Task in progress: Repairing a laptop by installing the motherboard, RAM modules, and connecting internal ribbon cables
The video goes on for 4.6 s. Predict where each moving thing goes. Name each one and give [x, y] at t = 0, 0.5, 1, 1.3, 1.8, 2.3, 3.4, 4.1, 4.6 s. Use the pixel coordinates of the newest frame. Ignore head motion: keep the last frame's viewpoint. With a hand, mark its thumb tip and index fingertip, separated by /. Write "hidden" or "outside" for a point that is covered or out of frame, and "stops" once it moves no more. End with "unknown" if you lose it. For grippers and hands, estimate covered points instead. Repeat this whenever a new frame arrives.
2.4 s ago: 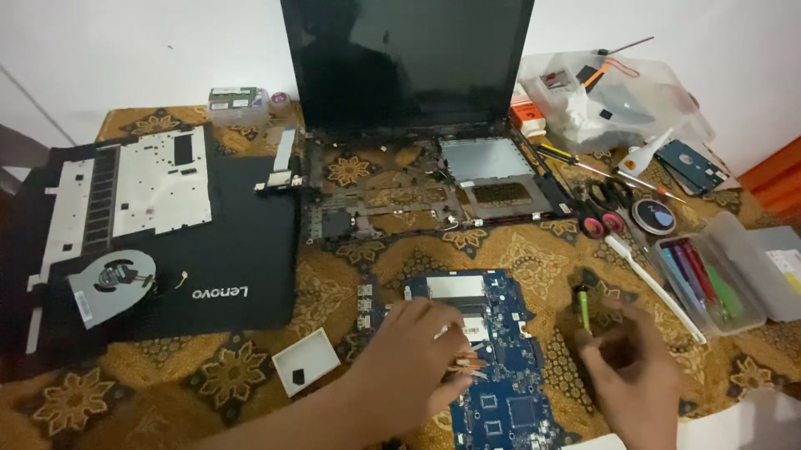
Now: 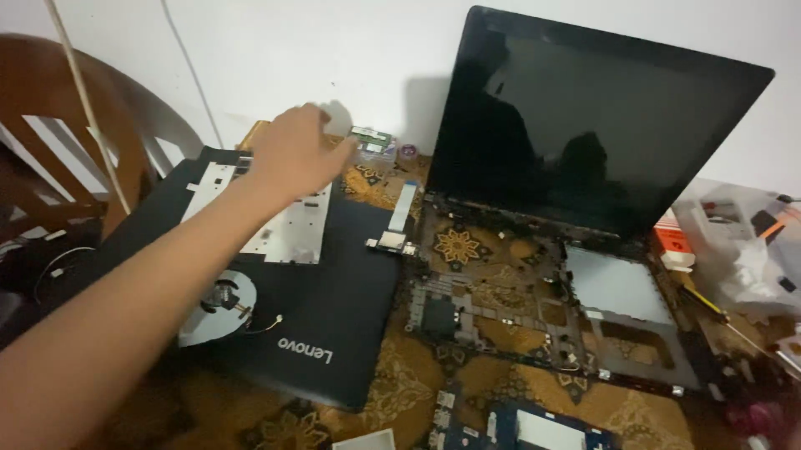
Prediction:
green RAM module: [370, 136] [379, 133] [360, 103] [403, 186] outside [571, 444] [561, 443] [557, 446] [554, 443]
left hand: [358, 139]/[321, 138] [400, 136]/[365, 146] [396, 115]/[346, 120] [424, 213]/[403, 201] outside/[542, 415] outside/[533, 421] [496, 432]/[539, 416] [501, 440]/[541, 423] [496, 442]/[535, 421]

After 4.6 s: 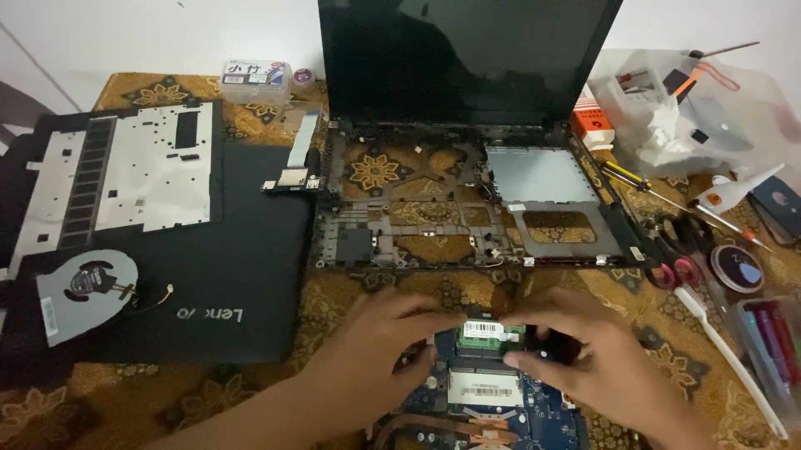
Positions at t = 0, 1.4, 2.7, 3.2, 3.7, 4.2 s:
green RAM module: [489, 335] [488, 332] [477, 353] stops
small white tray: [293, 400] [293, 400] [293, 400] [322, 388] [292, 316] [223, 253]
left hand: [432, 349]/[469, 319] [440, 365]/[462, 322] [268, 368]/[294, 358] [319, 430]/[342, 352] [279, 349]/[296, 283] [218, 278]/[203, 227]
right hand: [515, 363]/[503, 325] [504, 375]/[501, 326] [645, 298]/[654, 288] [638, 291]/[655, 327] [628, 288]/[647, 320] [622, 294]/[634, 319]

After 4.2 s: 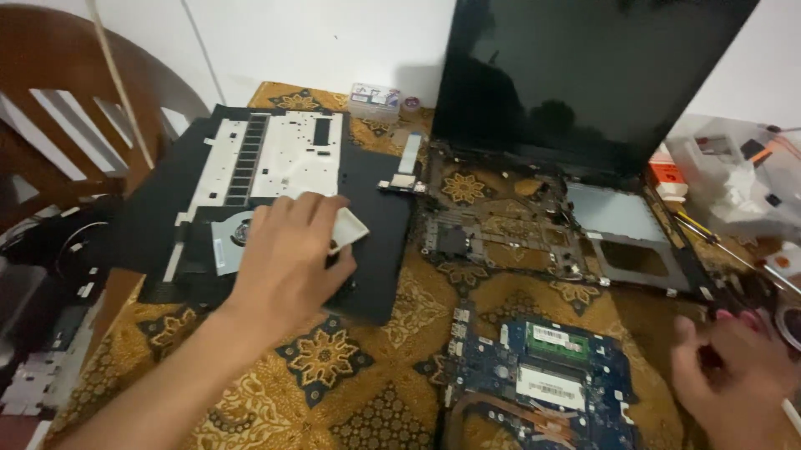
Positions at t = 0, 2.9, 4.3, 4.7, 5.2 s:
small port board with white ribbon cable: [403, 179] [417, 161] [586, 201] [677, 253] [654, 254]
left hand: [347, 246]/[347, 204] [436, 172]/[400, 161] [573, 178]/[558, 195] [665, 238]/[650, 246] [636, 243]/[624, 241]

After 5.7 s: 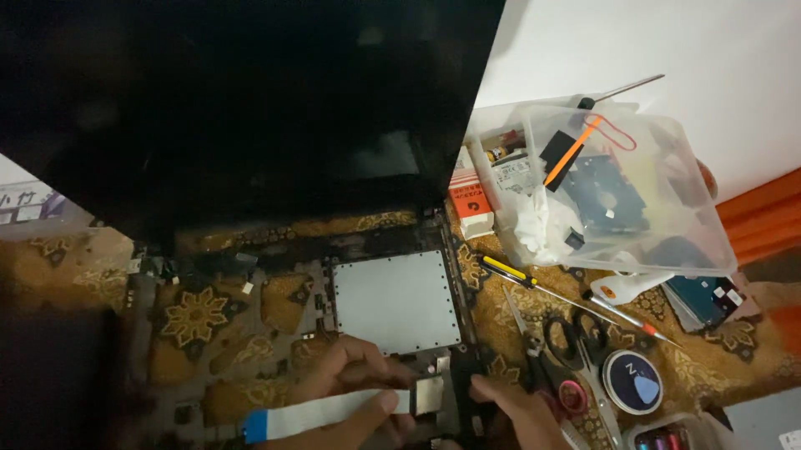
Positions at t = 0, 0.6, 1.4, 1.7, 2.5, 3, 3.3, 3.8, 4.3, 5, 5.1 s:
small port board with white ribbon cable: [423, 396] [439, 386] [465, 387] [468, 388] [465, 387] [467, 384] [473, 382] [473, 382] [471, 384] [468, 367] [477, 379]
left hand: [394, 387]/[385, 372] [415, 415]/[415, 375] [385, 392]/[382, 370] [383, 394]/[383, 387] [422, 434]/[419, 402] [427, 441]/[436, 404] outside/[473, 393] outside/[481, 388] outside/[478, 391] outside/[416, 414] outside/[359, 411]
right hand: [471, 412]/[470, 374] [453, 409]/[439, 341] [475, 415]/[464, 348] [480, 410]/[469, 347] [477, 402]/[468, 348] [485, 402]/[490, 359] [504, 425]/[493, 391] [506, 424]/[485, 408] [504, 420]/[479, 405] [498, 399]/[499, 367] [501, 386]/[508, 350]

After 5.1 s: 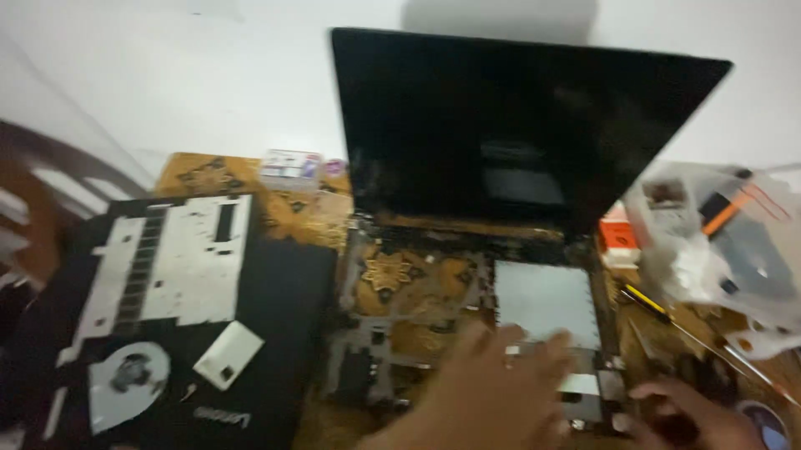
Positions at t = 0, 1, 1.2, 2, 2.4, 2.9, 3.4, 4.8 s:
small clear plastic screw box: [330, 209] [349, 204] [349, 204] [437, 295] [548, 392] [544, 399] [547, 407] [545, 407]
left hand: [559, 422]/[563, 366] [360, 220]/[325, 209] [362, 220]/[319, 187] [448, 318]/[435, 272] [579, 428]/[563, 361] [570, 418]/[553, 369] [561, 428]/[554, 365] [566, 424]/[555, 362]
right hand: [626, 418]/[639, 388] [622, 437]/[637, 412] [624, 438]/[634, 410] [626, 446]/[635, 413] outside/[637, 421] outside outside [631, 404]/[692, 389]

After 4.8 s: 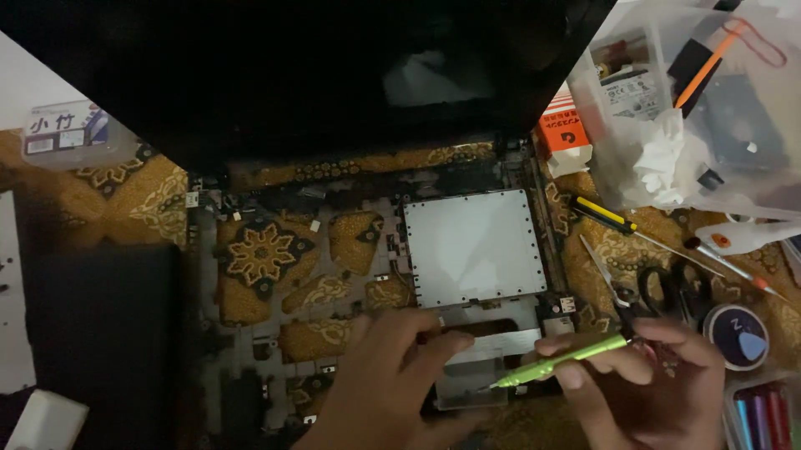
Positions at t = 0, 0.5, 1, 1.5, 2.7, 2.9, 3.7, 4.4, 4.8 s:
small clear plastic screw box: [471, 379] [467, 385] [471, 385] [471, 388] [489, 385] [492, 383] [497, 385] [492, 393] [486, 397]
green precision screwdriver: [563, 360] [566, 354] [568, 363] [586, 394] [698, 347] [697, 348] [692, 351] [683, 346] [685, 343]
left hand: [489, 412]/[470, 330] [482, 414]/[470, 373] [480, 406]/[469, 390] [465, 398]/[469, 373] [496, 423]/[497, 399] [495, 429]/[510, 394] [503, 422]/[504, 370] [494, 421]/[491, 381] [491, 435]/[486, 370]
right hand: [564, 368]/[637, 332] [579, 362]/[634, 319] [572, 368]/[646, 337] [562, 385]/[667, 373] [644, 343]/[657, 330] [646, 345]/[665, 353] [639, 352]/[670, 346] [637, 351]/[670, 350] [634, 342]/[650, 326]

